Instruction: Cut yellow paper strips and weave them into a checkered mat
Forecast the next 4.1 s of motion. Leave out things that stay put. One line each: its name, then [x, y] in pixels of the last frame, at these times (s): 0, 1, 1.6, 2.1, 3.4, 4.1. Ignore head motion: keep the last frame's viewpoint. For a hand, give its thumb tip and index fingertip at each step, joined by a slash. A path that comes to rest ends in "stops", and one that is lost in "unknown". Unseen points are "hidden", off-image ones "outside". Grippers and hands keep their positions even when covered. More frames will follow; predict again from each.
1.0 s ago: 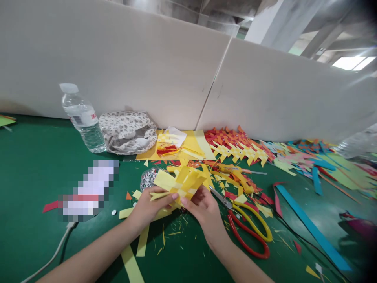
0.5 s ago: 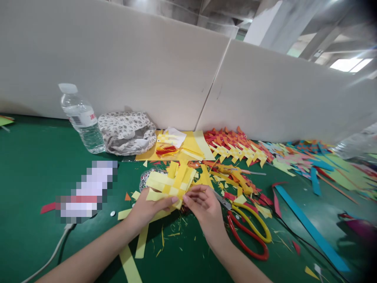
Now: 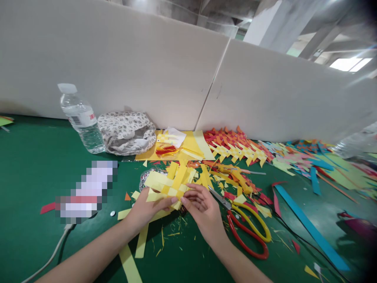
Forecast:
yellow checkered woven paper mat: [174, 189] [178, 194] [177, 197] [176, 200] [177, 201] [183, 199]
left hand: [177, 198]/[176, 192] [180, 207]/[177, 203] [181, 211]/[178, 199] [177, 192]/[177, 190] [175, 191]/[177, 191] [179, 199]/[176, 203]
right hand: [184, 198]/[188, 186] [188, 195]/[199, 183] [185, 201]/[197, 180] [184, 204]/[194, 178] [184, 196]/[193, 178] [189, 193]/[198, 178]

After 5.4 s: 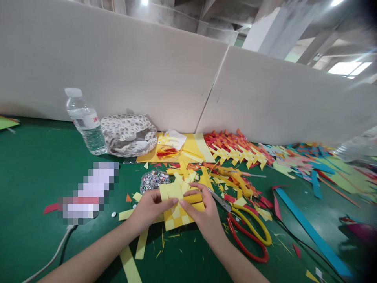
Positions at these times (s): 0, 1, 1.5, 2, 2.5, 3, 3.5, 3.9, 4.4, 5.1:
yellow checkered woven paper mat: [178, 208] [179, 210] [181, 209] [172, 188] [186, 205] [187, 206] [188, 217] [186, 211] [187, 216] [183, 213]
left hand: [178, 200]/[180, 199] [179, 204]/[180, 205] [179, 201]/[179, 201] [165, 179]/[164, 178] [181, 199]/[179, 200] [182, 201]/[180, 200] [184, 209]/[182, 212] [181, 203]/[179, 206] [183, 210]/[180, 211] [182, 207]/[180, 206]
right hand: [183, 199]/[191, 185] [183, 199]/[190, 184] [185, 200]/[191, 185] [188, 195]/[189, 193] [189, 195]/[187, 192] [189, 199]/[185, 192] [188, 209]/[182, 202] [185, 205]/[183, 198] [184, 206]/[183, 201] [185, 203]/[188, 203]

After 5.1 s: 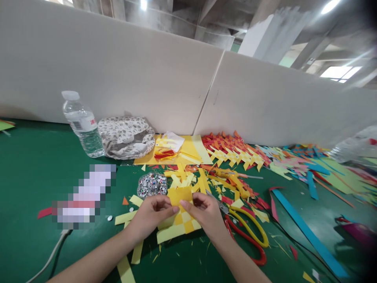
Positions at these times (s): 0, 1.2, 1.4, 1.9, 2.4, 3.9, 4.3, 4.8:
left hand: [179, 209]/[177, 208] [180, 210]/[179, 210] [180, 211]/[181, 209] [180, 208]/[181, 203] [179, 207]/[180, 202] [179, 205]/[179, 198] stops
right hand: [181, 205]/[185, 206] [186, 201]/[188, 201] [185, 201]/[186, 201] [184, 204]/[185, 192] [184, 203]/[187, 189] [184, 203]/[189, 188] [183, 204]/[188, 191] [192, 194]/[197, 185]

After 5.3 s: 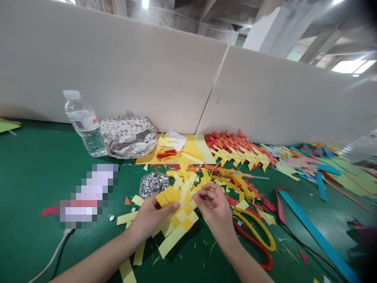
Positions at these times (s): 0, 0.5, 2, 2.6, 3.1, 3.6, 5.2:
yellow checkered woven paper mat: [178, 213] [179, 209] [174, 194] [173, 194] [174, 209] [175, 218] [174, 223]
left hand: [180, 203]/[180, 201] [180, 201]/[179, 200] [168, 183]/[173, 185] [167, 181]/[167, 180] [180, 199]/[176, 198] [180, 208]/[172, 211] [169, 206]/[173, 189]
right hand: [193, 195]/[200, 189] [192, 198]/[199, 187] [170, 220]/[174, 217] [173, 226]/[176, 233] [189, 204]/[189, 215] [184, 208]/[182, 212] [179, 217]/[186, 218]

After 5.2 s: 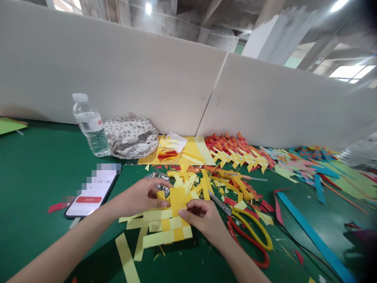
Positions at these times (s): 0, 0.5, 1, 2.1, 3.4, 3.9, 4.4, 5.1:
yellow checkered woven paper mat: [174, 219] [178, 218] [180, 219] [181, 217] [178, 215] [179, 212] [179, 211] [181, 206]
left hand: [170, 203]/[173, 188] [175, 208]/[179, 191] [180, 208]/[179, 188] [178, 206]/[176, 210] [180, 212]/[178, 214] [180, 207]/[179, 213] [179, 203]/[178, 199] [176, 194]/[172, 191]
right hand: [179, 213]/[185, 216] [178, 216]/[174, 213] [178, 217]/[176, 209] [186, 203]/[188, 206] [187, 204]/[192, 191] [184, 207]/[189, 190] [184, 214]/[186, 194] [198, 204]/[193, 186]

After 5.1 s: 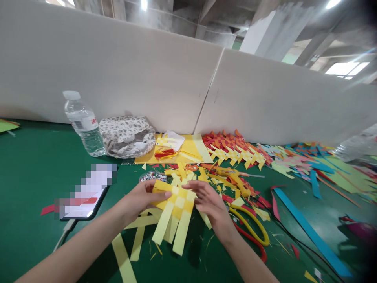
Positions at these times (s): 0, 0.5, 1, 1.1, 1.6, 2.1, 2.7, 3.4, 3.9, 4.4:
yellow checkered woven paper mat: [177, 205] [183, 213] [179, 202] [179, 202] [174, 207] [173, 208] [173, 211] [174, 212] stops
left hand: [172, 193]/[169, 190] [178, 193]/[174, 190] [177, 204]/[173, 180] [177, 205]/[171, 179] [178, 209]/[180, 204] [177, 199]/[175, 205] [178, 203]/[182, 200] [179, 204]/[178, 207] stops
right hand: [194, 203]/[190, 185] [189, 208]/[181, 203] [177, 211]/[173, 200] [177, 212]/[172, 200] [172, 219]/[173, 216] [186, 205]/[186, 193] [183, 207]/[180, 205] [185, 200]/[188, 191] stops

